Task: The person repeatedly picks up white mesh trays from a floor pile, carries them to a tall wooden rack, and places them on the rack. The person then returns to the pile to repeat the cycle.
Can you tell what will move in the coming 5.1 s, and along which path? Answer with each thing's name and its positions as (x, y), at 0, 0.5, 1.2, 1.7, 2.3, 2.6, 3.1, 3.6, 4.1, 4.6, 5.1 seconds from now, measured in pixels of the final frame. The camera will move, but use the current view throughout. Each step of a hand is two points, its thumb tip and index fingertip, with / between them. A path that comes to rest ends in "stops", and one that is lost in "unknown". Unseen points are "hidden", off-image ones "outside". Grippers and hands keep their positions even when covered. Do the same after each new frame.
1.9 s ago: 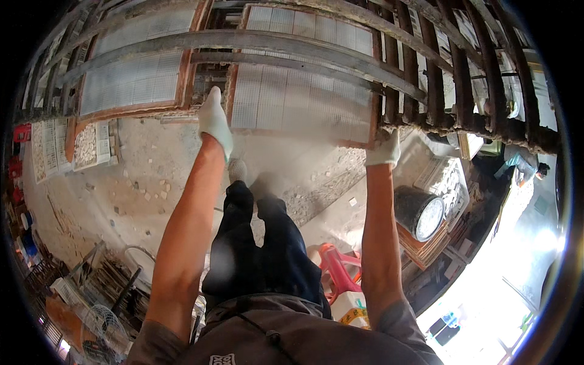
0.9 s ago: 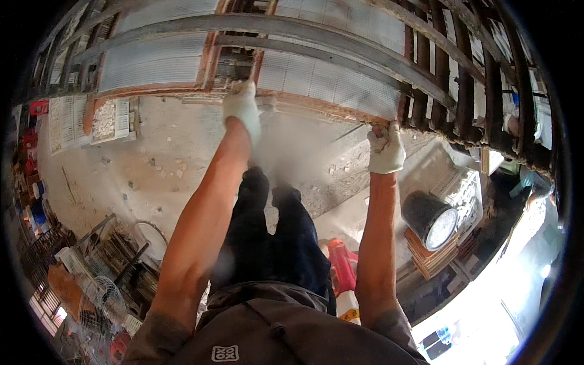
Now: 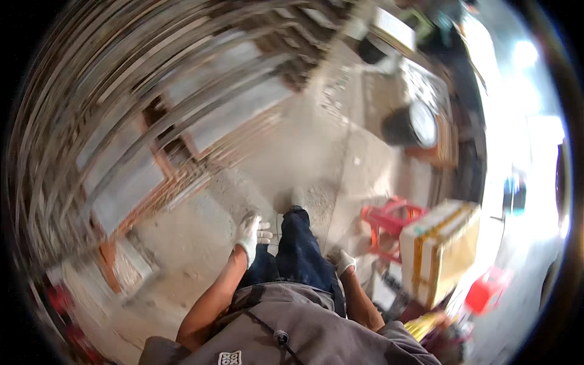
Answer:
white mesh tray with crusty wooden frame: hidden (347, 326) (347, 326) (347, 326) (348, 326) (348, 329) (340, 339) (310, 307) (286, 237) (263, 185) (254, 143)
left hand: (254, 217)/(259, 219) (273, 229)/(271, 229) (336, 294)/(334, 283) (341, 297)/(340, 289) (352, 302)/(346, 295) (359, 307)/(347, 300) (335, 313)/(322, 309) (267, 291)/(262, 290) (212, 250)/(221, 242) (213, 243)/(221, 232) (212, 218)/(219, 210)
right hand: (341, 248)/(332, 251) (286, 321)/(281, 319) (307, 337)/(304, 336) (317, 337)/(313, 336) (315, 343)/(313, 336) (316, 345)/(317, 335) (314, 361)/(312, 351) (326, 337)/(320, 329) (359, 251)/(346, 254) (339, 171)/(339, 159) (340, 130)/(332, 140)

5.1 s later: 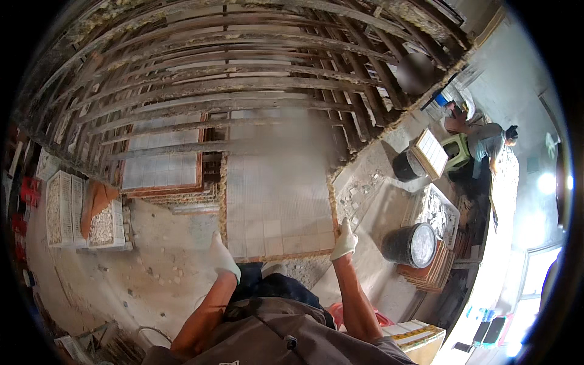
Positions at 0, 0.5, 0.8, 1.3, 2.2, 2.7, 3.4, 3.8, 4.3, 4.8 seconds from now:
white mesh tray with crusty wooden frame: (277, 196) (277, 181) (278, 165) (275, 168) (277, 148) (271, 149) (273, 148) (272, 138) (279, 125) (279, 125)
left hand: (214, 233)/(222, 232) (216, 217)/(225, 218) (215, 192)/(224, 197) (215, 180)/(226, 187) (217, 159)/(227, 171) (219, 181)/(227, 186) (224, 180)/(228, 180) (225, 174)/(228, 175) (247, 239)/(253, 246) (243, 247)/(244, 256)
right hand: (347, 220)/(337, 225) (356, 208)/(338, 207) (359, 186)/(340, 185) (358, 179)/(346, 181) (353, 159)/(343, 147) (339, 188)/(330, 187) (330, 176)/(325, 175) (331, 180)/(327, 181) (310, 308)/(313, 309) (231, 349)/(230, 347)

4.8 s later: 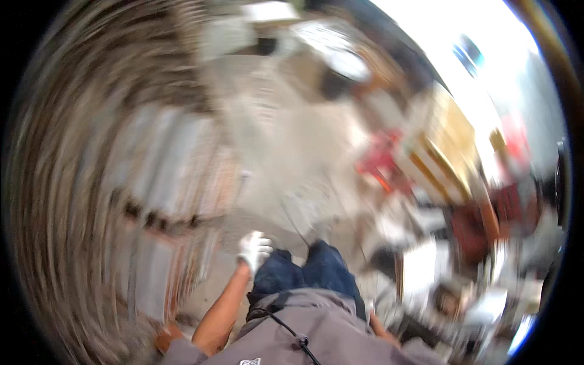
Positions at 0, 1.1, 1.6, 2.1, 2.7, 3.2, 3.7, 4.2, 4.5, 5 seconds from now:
white mesh tray with crusty wooden frame: (420, 272) (420, 272) (418, 271) (422, 272) (419, 273) (427, 280) (383, 290) (318, 289) (292, 284) (266, 317)
left hand: (256, 234)/(265, 237) (361, 264)/(357, 256) (390, 257)/(392, 245) (397, 254)/(391, 246) (406, 241)/(392, 244) (401, 256)/(387, 261) (338, 287)/(338, 291) (296, 316)/(303, 309) (300, 316)/(301, 313) (323, 326)/(315, 317)
right hand: (355, 288)/(353, 288) (388, 306)/(386, 305) (397, 300)/(394, 299) (401, 304)/(397, 302) (405, 303)/(401, 296) (419, 310)/(411, 302) (379, 272)/(369, 264) (313, 263)/(304, 252) (330, 185)/(311, 181) (229, 211)/(224, 208)

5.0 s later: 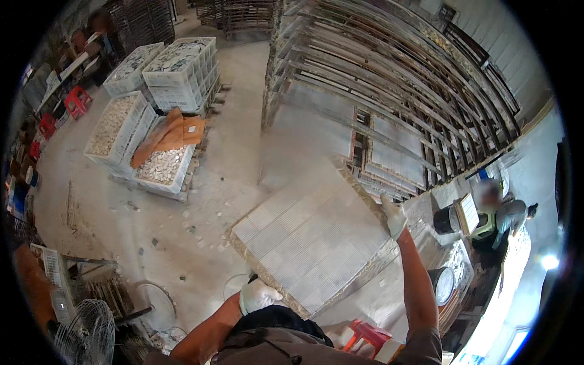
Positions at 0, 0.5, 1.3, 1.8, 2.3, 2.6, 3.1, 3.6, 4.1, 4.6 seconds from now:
white mesh tray with crusty wooden frame: (312, 235) (306, 210) (307, 190) (303, 185) (301, 182) (303, 178) stops
left hand: (279, 298)/(292, 287) (291, 279)/(300, 266) (314, 256)/(314, 257) (312, 246)/(313, 247) (311, 245)/(312, 246) (316, 242)/(317, 243) (316, 237)/(320, 236) (315, 235)/(316, 236) (320, 236)/(323, 236) (323, 238)/(323, 235)
right hand: (382, 203)/(379, 200) (359, 165)/(357, 159) (342, 132)/(347, 141) (342, 130)/(343, 131) (351, 138)/(348, 130) (381, 184)/(378, 179) (360, 213)/(343, 213) (359, 213)/(337, 216) (360, 217)/(340, 220) (361, 220)/(343, 222)

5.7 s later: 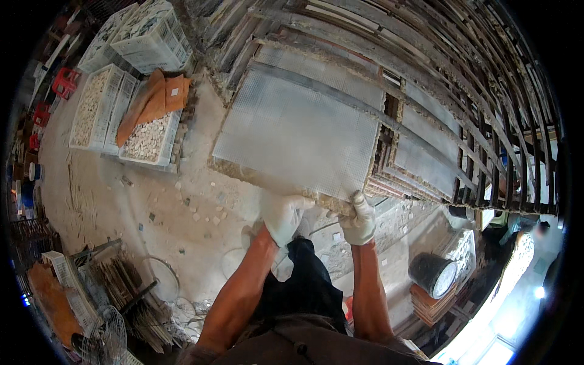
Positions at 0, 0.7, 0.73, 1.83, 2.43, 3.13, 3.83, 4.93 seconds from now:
white mesh tray with crusty wooden frame: (299, 128) (308, 99) (310, 99) (319, 85) (313, 88) (326, 82) stops
left hand: (308, 204)/(311, 204) (316, 164)/(320, 162) (316, 163)/(321, 161) (244, 130)/(252, 125) (247, 109)/(249, 112) (235, 193)/(239, 199) (280, 313)/(283, 308) (280, 336)/(286, 330)
right hand: (363, 193)/(345, 183) (370, 160)/(352, 151) (370, 159)/(352, 151) (362, 160)/(357, 151) (363, 157)/(361, 150) (311, 263)/(313, 255) (218, 334)/(218, 330) (220, 339)/(220, 334)

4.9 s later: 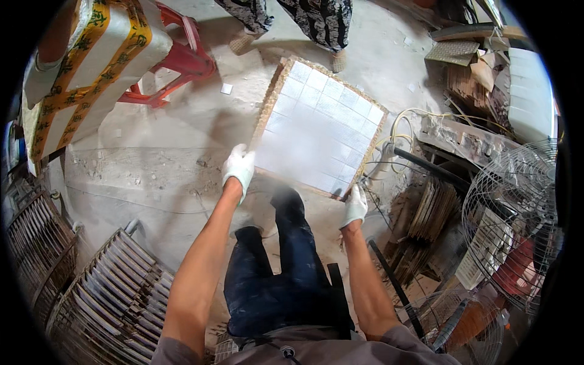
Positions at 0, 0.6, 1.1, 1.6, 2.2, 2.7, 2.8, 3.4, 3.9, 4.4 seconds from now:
white mesh tray with crusty wooden frame: (317, 130) (317, 130) (317, 146) (227, 216) (123, 250) (127, 299) (128, 301) (121, 301) (116, 302) (114, 304)
left hand: (251, 153)/(242, 147) (248, 131)/(251, 141) (233, 167)/(242, 178) (188, 277)/(207, 271) (168, 334)/(166, 323) (164, 325)/(156, 320) (162, 326)/(155, 318) (134, 320)/(132, 320) (110, 299)/(109, 299) (102, 300)/(100, 300)
right hand: (356, 186)/(353, 183) (370, 181)/(359, 180) (383, 196)/(370, 189) (300, 222)/(288, 210) (70, 257)/(81, 263) (65, 285)/(67, 280) (70, 288)/(71, 285) (81, 298)/(78, 288) (88, 303)/(86, 294) (65, 277)/(74, 272)

